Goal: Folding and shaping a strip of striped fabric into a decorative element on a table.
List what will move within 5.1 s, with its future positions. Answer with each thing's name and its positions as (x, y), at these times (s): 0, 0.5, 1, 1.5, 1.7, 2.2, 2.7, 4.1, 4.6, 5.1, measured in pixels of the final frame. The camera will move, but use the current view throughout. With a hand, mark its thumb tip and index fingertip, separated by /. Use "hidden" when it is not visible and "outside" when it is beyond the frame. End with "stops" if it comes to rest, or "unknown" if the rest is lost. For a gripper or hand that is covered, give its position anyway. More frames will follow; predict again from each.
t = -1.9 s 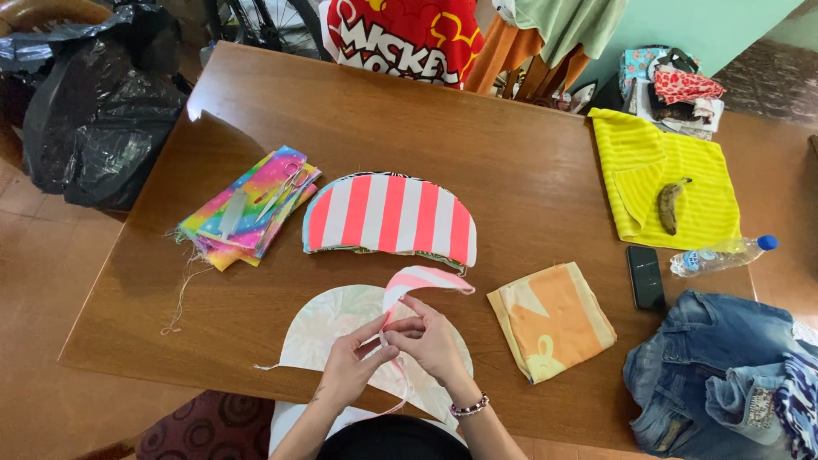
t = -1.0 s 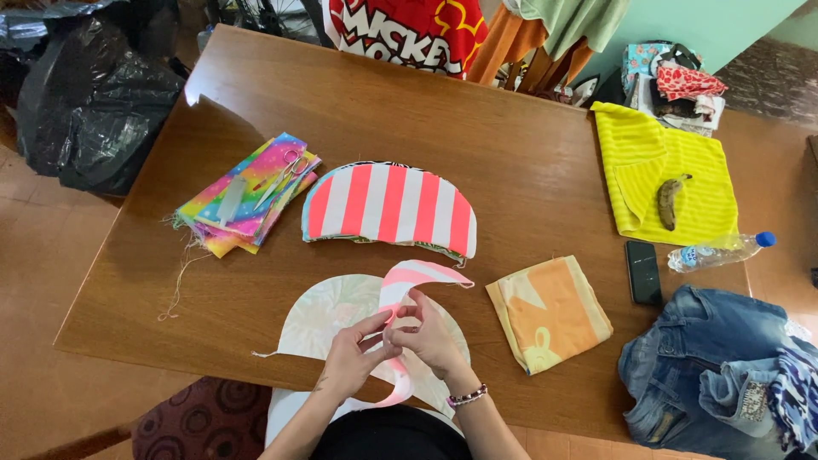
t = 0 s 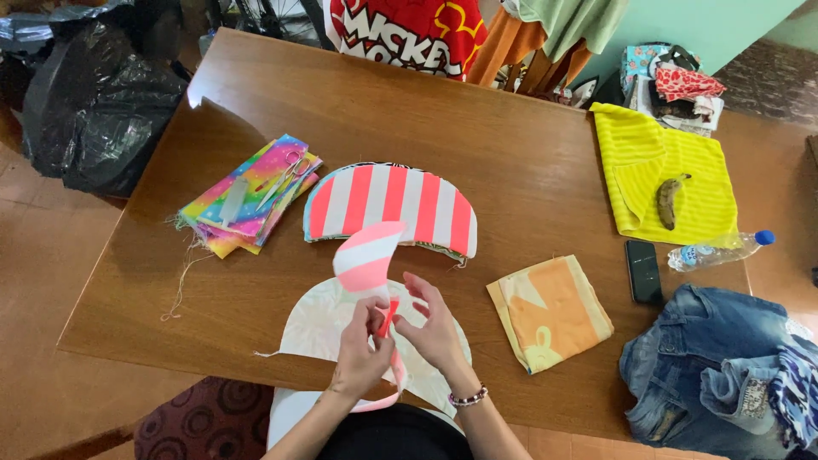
pink and white striped fabric piece: (381, 294) (392, 308) (402, 318) (400, 312) (389, 299) (385, 310) (388, 319) (379, 315) (370, 328) (385, 363)
left hand: (384, 337)/(387, 309) (389, 339)/(386, 305) (397, 314)/(389, 272) (395, 317)/(386, 280) (376, 315)/(377, 275) (381, 288)/(376, 263) (386, 296)/(385, 289) (379, 290)/(367, 288) (373, 291)/(346, 268) (390, 373)/(374, 311)
right hand: (396, 319)/(402, 277) (411, 317)/(407, 320) (405, 313)/(404, 311) (409, 309)/(420, 298) (404, 314)/(408, 316) (391, 303)/(397, 301) (396, 301)/(399, 282) (385, 305)/(388, 287) (370, 326)/(381, 299) (397, 351)/(401, 329)

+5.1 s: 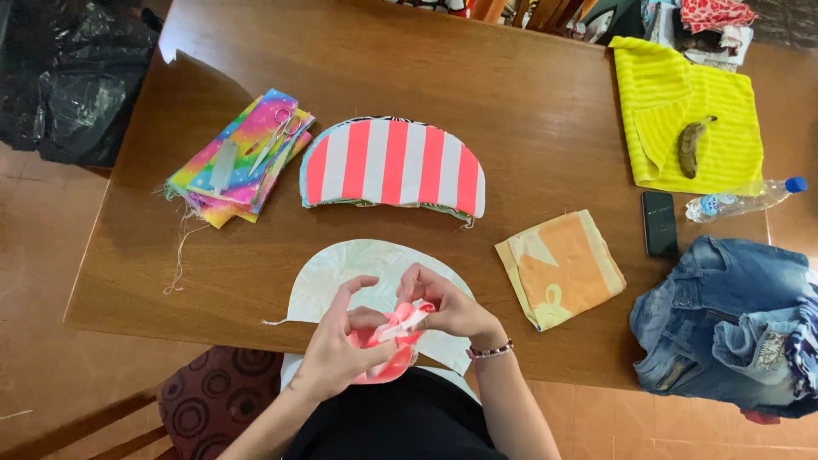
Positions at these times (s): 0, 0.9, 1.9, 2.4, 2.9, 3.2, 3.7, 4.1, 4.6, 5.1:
pink and white striped fabric piece: (394, 337) (392, 332) (388, 313) (407, 277) (411, 280) (405, 312) (415, 262) (401, 264) (412, 285) (400, 294)
left hand: (400, 347)/(380, 284) (390, 320)/(387, 272) (372, 288)/(367, 257) (421, 292)/(375, 252) (378, 282)/(389, 257) (377, 288)/(388, 258) (397, 275)/(389, 255) (397, 287)/(372, 249) (405, 304)/(377, 247) (386, 298)/(380, 245)
right hand: (406, 325)/(409, 302) (401, 300)/(410, 282) (388, 305)/(395, 276) (422, 266)/(428, 256) (445, 281)/(445, 282) (454, 265)/(453, 266) (423, 268)/(440, 238) (414, 296)/(426, 242) (422, 295)/(423, 255) (414, 259)/(416, 249)

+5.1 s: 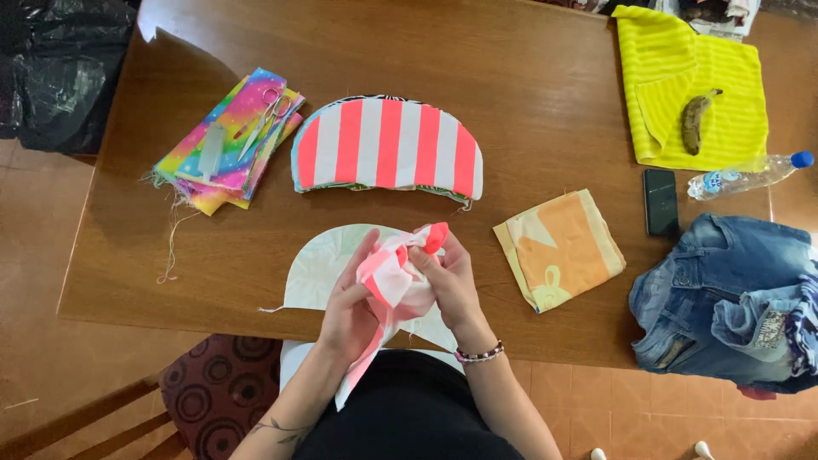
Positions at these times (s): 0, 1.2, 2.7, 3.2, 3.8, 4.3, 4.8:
pink and white striped fabric piece: (396, 281) (387, 260) (389, 286) (376, 282) (392, 324) (390, 257) (365, 230)
left hand: (382, 286)/(374, 231) (364, 275)/(365, 250) (371, 295)/(363, 228) (351, 278)/(346, 234) (394, 367)/(400, 264) (316, 263)/(301, 230) (335, 241)/(348, 223)
right hand: (410, 245)/(412, 234) (425, 260)/(420, 247) (420, 261)/(418, 257) (414, 289)/(422, 262) (444, 273)/(457, 259) (459, 257)/(473, 248) (364, 314)/(363, 300)

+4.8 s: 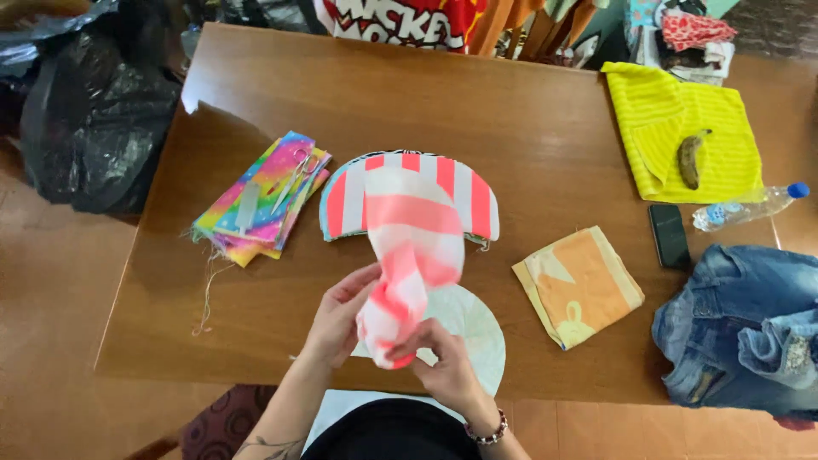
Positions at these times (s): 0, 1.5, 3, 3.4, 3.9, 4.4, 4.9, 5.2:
pink and white striped fabric piece: (404, 275) (425, 308) (403, 328) (407, 343) (398, 329) (405, 328) (402, 321) (419, 267)
left hand: (378, 287)/(386, 269) (401, 299)/(407, 299) (376, 285)/(385, 295) (390, 287)/(396, 303) (379, 280)/(397, 277) (373, 281)/(391, 289) (384, 293)/(393, 285) (387, 284)/(383, 272)
right hand: (406, 355)/(406, 342) (433, 307)/(446, 300) (433, 299)/(447, 296) (444, 293)/(462, 296) (438, 291)/(442, 285) (447, 285)/(454, 281) (443, 275)/(449, 273) (455, 272)/(454, 271)

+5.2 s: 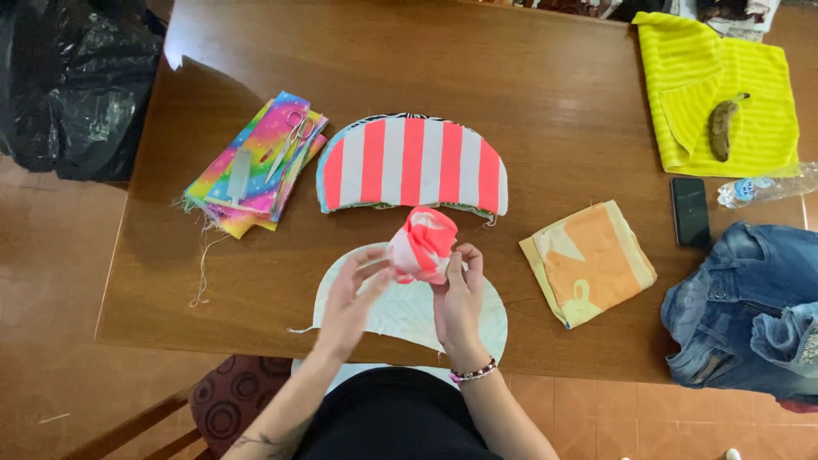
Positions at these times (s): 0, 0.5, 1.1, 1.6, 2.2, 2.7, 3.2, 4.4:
pink and white striped fabric piece: (422, 245) (420, 254) (377, 251) (399, 251) (397, 266) (397, 288) (390, 269) (429, 294)
left hand: (385, 266)/(381, 252) (404, 278)/(388, 257) (345, 256)/(340, 244) (373, 286)/(369, 284) (365, 285)/(361, 289) (371, 296)/(377, 297) (320, 266)/(322, 266) (335, 292)/(339, 298)
right hand: (460, 253)/(458, 251) (445, 262)/(462, 246) (443, 286)/(464, 259) (432, 269)/(451, 269) (445, 264)/(454, 256) (413, 297)/(430, 283) (466, 277)/(483, 298) (502, 264)/(501, 256)

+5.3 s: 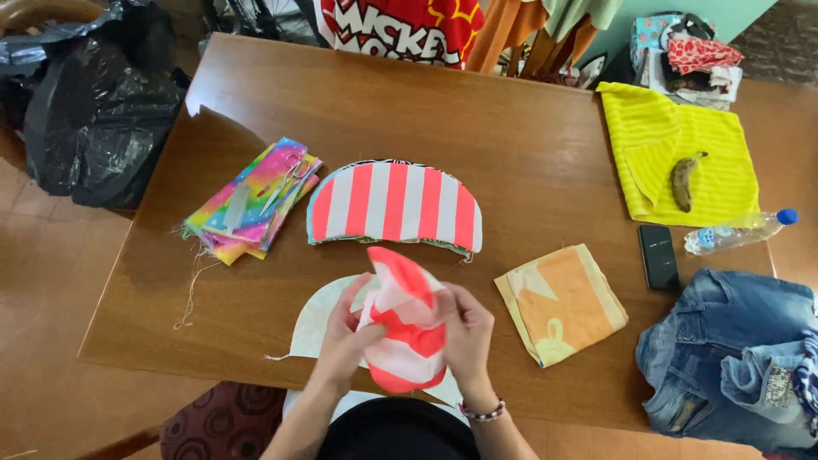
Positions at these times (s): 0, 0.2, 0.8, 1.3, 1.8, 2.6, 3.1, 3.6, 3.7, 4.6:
pink and white striped fabric piece: (404, 322) (403, 328) (389, 355) (387, 364) (379, 347) (376, 360) (393, 339) (393, 368) (395, 365) (406, 315)
left hand: (386, 330)/(374, 277) (380, 336)/(374, 273) (360, 337)/(366, 294) (383, 347)/(369, 269) (371, 317)/(361, 269) (360, 310)/(369, 307) (364, 317)/(362, 316) (393, 333)/(375, 307) (394, 336)/(378, 305) (392, 325)/(372, 299)
right hand: (441, 293)/(429, 290) (449, 290)/(434, 293) (444, 307)/(452, 310) (436, 308)/(446, 312) (411, 313)/(425, 311) (392, 339)/(405, 310) (424, 322)/(435, 307) (399, 337)/(400, 338) (401, 337)/(403, 334) (401, 328)/(412, 328)

